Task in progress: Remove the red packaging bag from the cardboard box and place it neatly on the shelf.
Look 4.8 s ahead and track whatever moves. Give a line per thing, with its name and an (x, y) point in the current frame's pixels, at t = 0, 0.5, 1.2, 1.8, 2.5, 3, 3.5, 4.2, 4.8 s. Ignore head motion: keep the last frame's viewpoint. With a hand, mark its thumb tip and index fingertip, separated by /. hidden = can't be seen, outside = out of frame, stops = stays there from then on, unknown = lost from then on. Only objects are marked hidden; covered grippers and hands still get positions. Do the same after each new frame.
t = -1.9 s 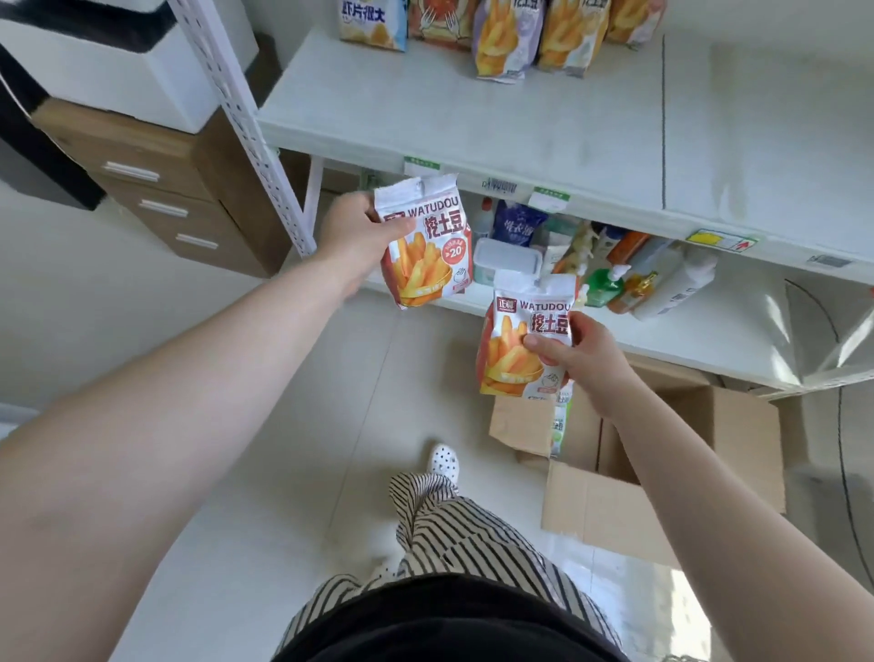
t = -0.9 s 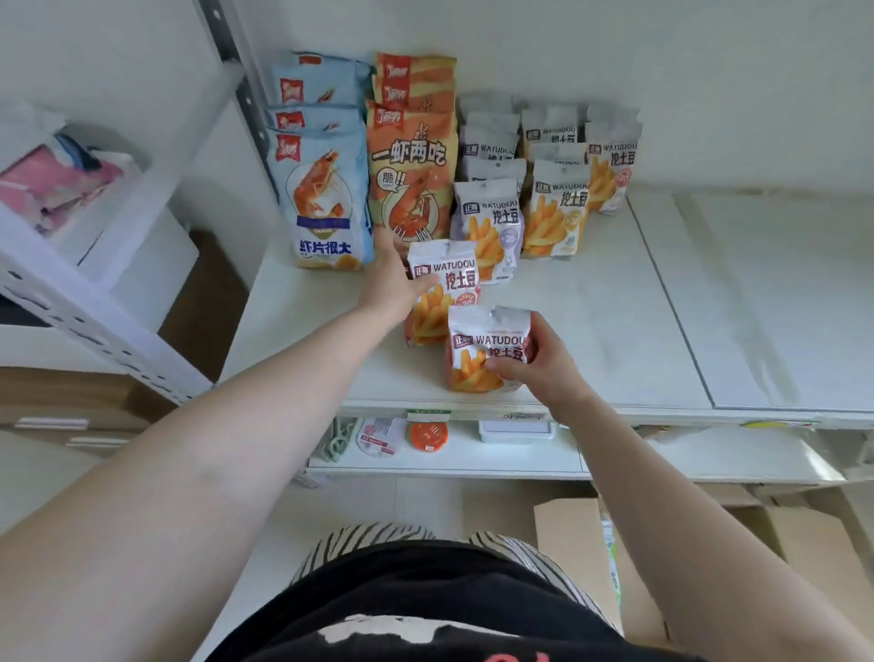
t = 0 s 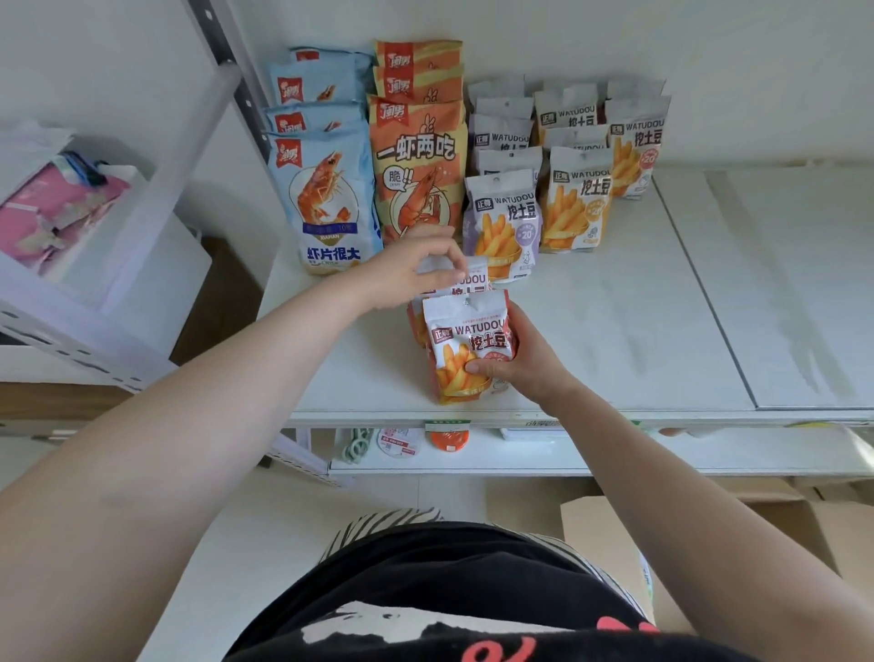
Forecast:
red and white potato snack bag: (468, 347) (467, 339) (466, 336) (581, 361) (681, 283) (657, 224) (644, 211) stops
red and white potato snack bag: (455, 280) (460, 272) (451, 267) (594, 289) (729, 226) (709, 171) (688, 157) stops
left hand: (463, 275)/(467, 275) (473, 296)/(465, 295) (459, 353)/(429, 281) (582, 382)/(556, 298) (685, 280)/(668, 203) (667, 222)/(682, 133) (647, 209)/(659, 123) (650, 205)/(663, 116) (649, 203)/(649, 124)
right hand: (468, 372)/(483, 307) (463, 376)/(482, 293) (463, 376)/(484, 297) (571, 401)/(597, 326) (679, 319)/(694, 257) (651, 249)/(678, 193) (639, 253)/(669, 186) (645, 235)/(665, 187) (641, 231)/(652, 197)

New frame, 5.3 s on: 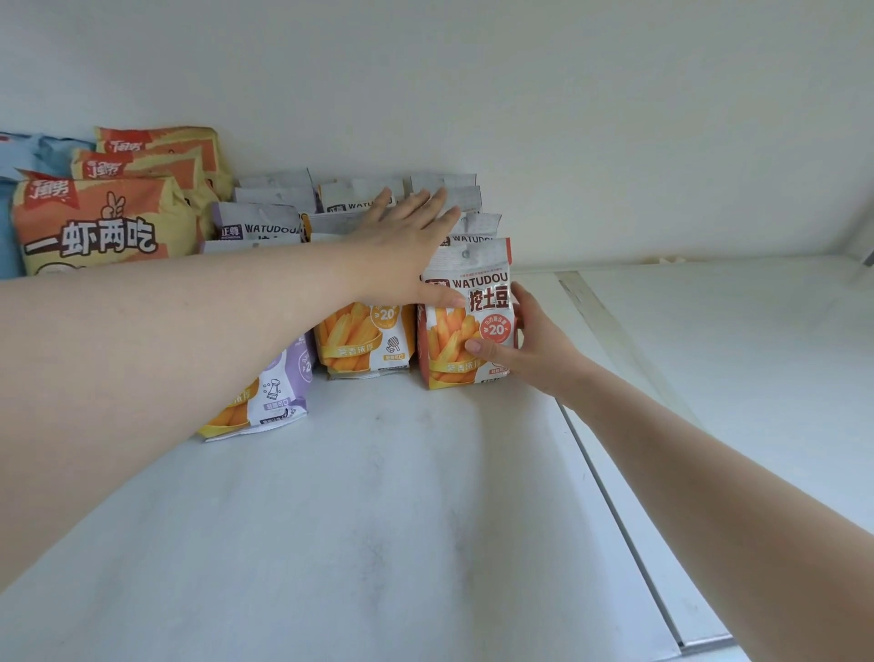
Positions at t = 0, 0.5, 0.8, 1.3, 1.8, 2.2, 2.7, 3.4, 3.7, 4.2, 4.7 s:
left hand: (464, 297)/(456, 200) (470, 315)/(468, 213) (520, 570)/(516, 397) unknown
right hand: (458, 347)/(504, 284) (508, 376)/(550, 299) (575, 580)/(580, 436) unknown

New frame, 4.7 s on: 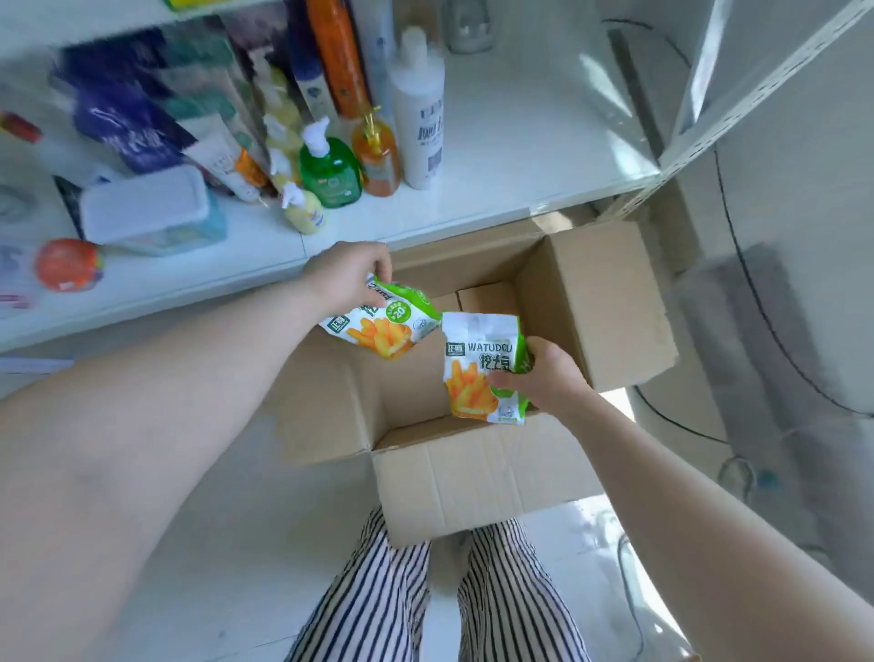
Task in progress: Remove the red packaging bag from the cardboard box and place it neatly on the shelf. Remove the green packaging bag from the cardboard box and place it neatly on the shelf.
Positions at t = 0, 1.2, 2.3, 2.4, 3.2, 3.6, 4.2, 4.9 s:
green and white potato snack bag: (485, 367) hidden outside outside outside outside outside outside
green and white potato snack bag: (384, 318) hidden hidden outside hidden hidden hidden hidden

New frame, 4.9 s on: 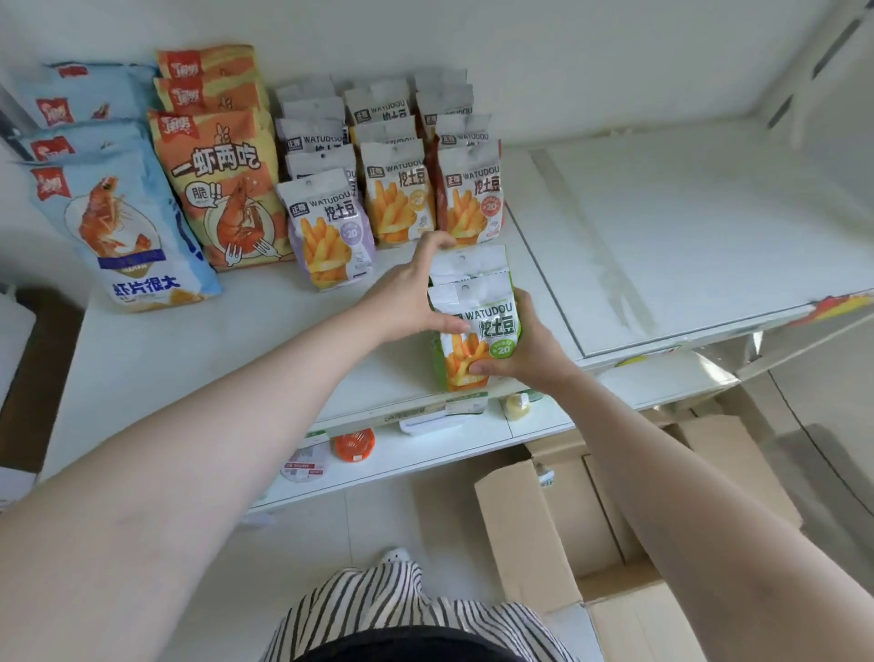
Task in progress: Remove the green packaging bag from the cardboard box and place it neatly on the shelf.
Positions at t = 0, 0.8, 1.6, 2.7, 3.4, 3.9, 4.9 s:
green and white potato snack bag: (477, 332) (582, 216) (513, 143) (505, 135) (509, 148) stops
green and white potato snack bag: (468, 262) (593, 156) (515, 84) (509, 77) (497, 79) stops
left hand: (475, 330)/(456, 249) (577, 208)/(571, 152) (507, 134)/(496, 80) (500, 123)/(495, 72) (569, 182)/(583, 136) (697, 409)/(722, 350) (741, 658)/(713, 583)
right hand: (471, 373)/(497, 297) (572, 249)/(589, 198) (498, 169)/(519, 130) (499, 165)/(515, 133) (588, 203)/(611, 161) (731, 430)/(751, 371) (848, 658)/(832, 604)

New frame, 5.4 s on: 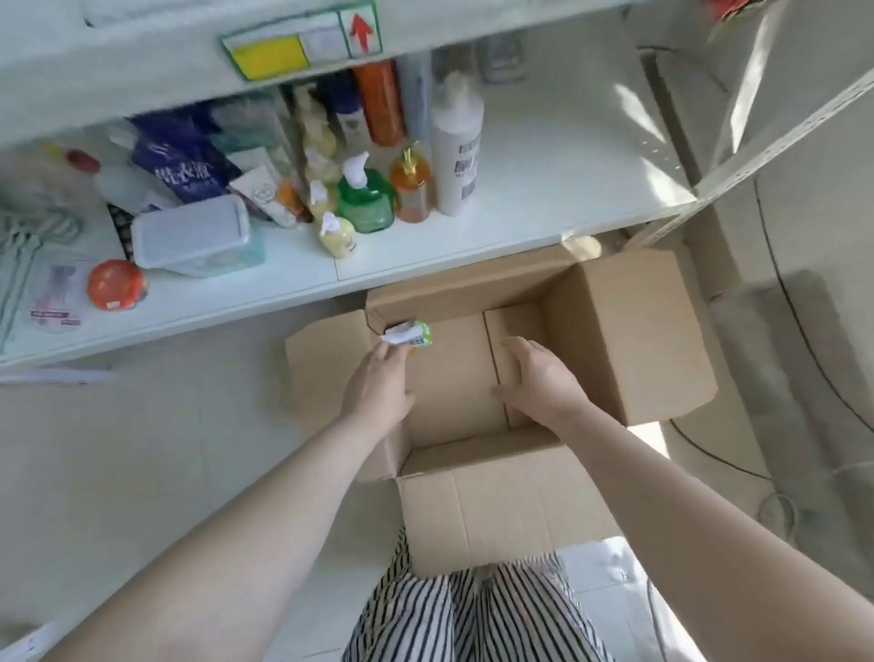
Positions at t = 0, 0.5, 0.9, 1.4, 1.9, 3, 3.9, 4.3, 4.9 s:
green and white potato snack bag: (408, 334) (419, 336) (423, 344) (485, 360) (502, 518) hidden outside outside outside
left hand: (412, 390)/(407, 342) (413, 348)/(403, 330) (415, 334)/(407, 337) (488, 335)/(461, 336) (476, 467)/(456, 438) unknown
right hand: (490, 387)/(505, 336) (436, 354)/(442, 324) (429, 358)/(428, 331) (496, 389)/(494, 356) (525, 605)/(520, 517) unknown

